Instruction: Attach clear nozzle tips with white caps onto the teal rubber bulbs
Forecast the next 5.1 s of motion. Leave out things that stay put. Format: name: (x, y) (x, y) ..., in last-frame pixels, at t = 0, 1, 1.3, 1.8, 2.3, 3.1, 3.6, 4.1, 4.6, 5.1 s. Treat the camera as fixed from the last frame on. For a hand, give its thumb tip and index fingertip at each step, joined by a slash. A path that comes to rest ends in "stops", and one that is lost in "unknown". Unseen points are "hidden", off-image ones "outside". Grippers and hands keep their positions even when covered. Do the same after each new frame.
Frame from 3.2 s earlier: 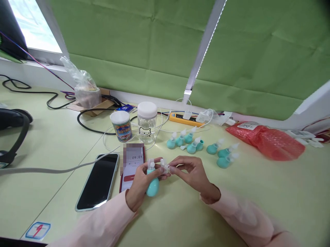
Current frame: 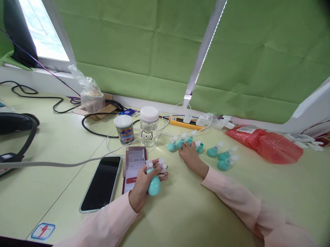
teal rubber bulb with clear nozzle: (154, 184) (155, 185) (157, 188) (158, 189) (158, 188) (161, 188) (160, 189) (162, 195) (164, 186) (163, 186)
teal rubber bulb: (200, 148) (202, 148) (207, 148) (187, 171) (183, 178) (184, 183) (177, 189) (178, 192) (174, 194) hidden
clear nozzle tip: (162, 165) (163, 166) (167, 170) (173, 173) (170, 175) (174, 186) (169, 171) (174, 172) (179, 181) (176, 179)
small white cap: (180, 158) (180, 158) (180, 158) (180, 158) (180, 158) (180, 158) (180, 158) (183, 158) (185, 171) (180, 173)
left hand: (164, 166)/(160, 159) (166, 167)/(164, 161) (170, 173)/(168, 164) (172, 174)/(172, 173) (173, 177)/(173, 176) (179, 196)/(179, 187) (171, 175)/(173, 175) (176, 179)/(175, 178) (180, 189)/(175, 191) (175, 186)/(174, 180)
right hand: (185, 151)/(182, 154) (201, 149)/(200, 143) (206, 150)/(206, 146) (186, 178)/(180, 169) (183, 177)/(178, 175) (181, 205)/(173, 192) (178, 168)/(177, 155) (182, 160)/(178, 158) (185, 177)/(182, 171) (179, 177)/(176, 174)

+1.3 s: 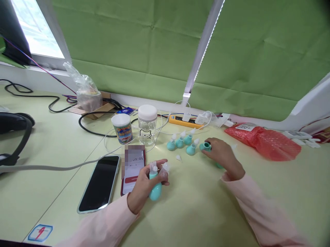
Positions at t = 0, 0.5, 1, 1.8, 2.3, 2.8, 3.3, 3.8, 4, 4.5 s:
teal rubber bulb with clear nozzle: (155, 189) (156, 189) (156, 188) (159, 188) (159, 189) (160, 195) (163, 186) (162, 186) (161, 185) (160, 187)
teal rubber bulb: (206, 147) (185, 171) (182, 177) (183, 183) (176, 190) (176, 193) (173, 194) hidden hidden hidden
clear nozzle tip: (165, 169) (171, 173) (169, 175) (172, 185) (167, 171) (173, 172) (177, 181) (175, 178) (174, 177) (173, 180)
small white cap: (178, 157) (178, 157) (178, 157) (178, 157) (178, 157) (181, 158) (184, 171) (179, 172) (177, 173) (178, 178)
left hand: (168, 173)/(167, 164) (171, 173)/(171, 173) (172, 176)/(171, 176) (177, 196)/(177, 187) (169, 175)/(172, 175) (175, 179)/(174, 178) (178, 188)/(174, 191) (174, 186)/(173, 179) (173, 185)/(173, 177) (172, 187)/(174, 179)
right hand: (205, 148)/(205, 144) (184, 177)/(178, 168) (182, 176)/(177, 174) (179, 204)/(172, 191) (177, 167)/(175, 154) (180, 159)/(176, 157) (184, 176)/(181, 171) (178, 176)/(174, 174) (176, 176)/(171, 171) (176, 181)/(170, 174)

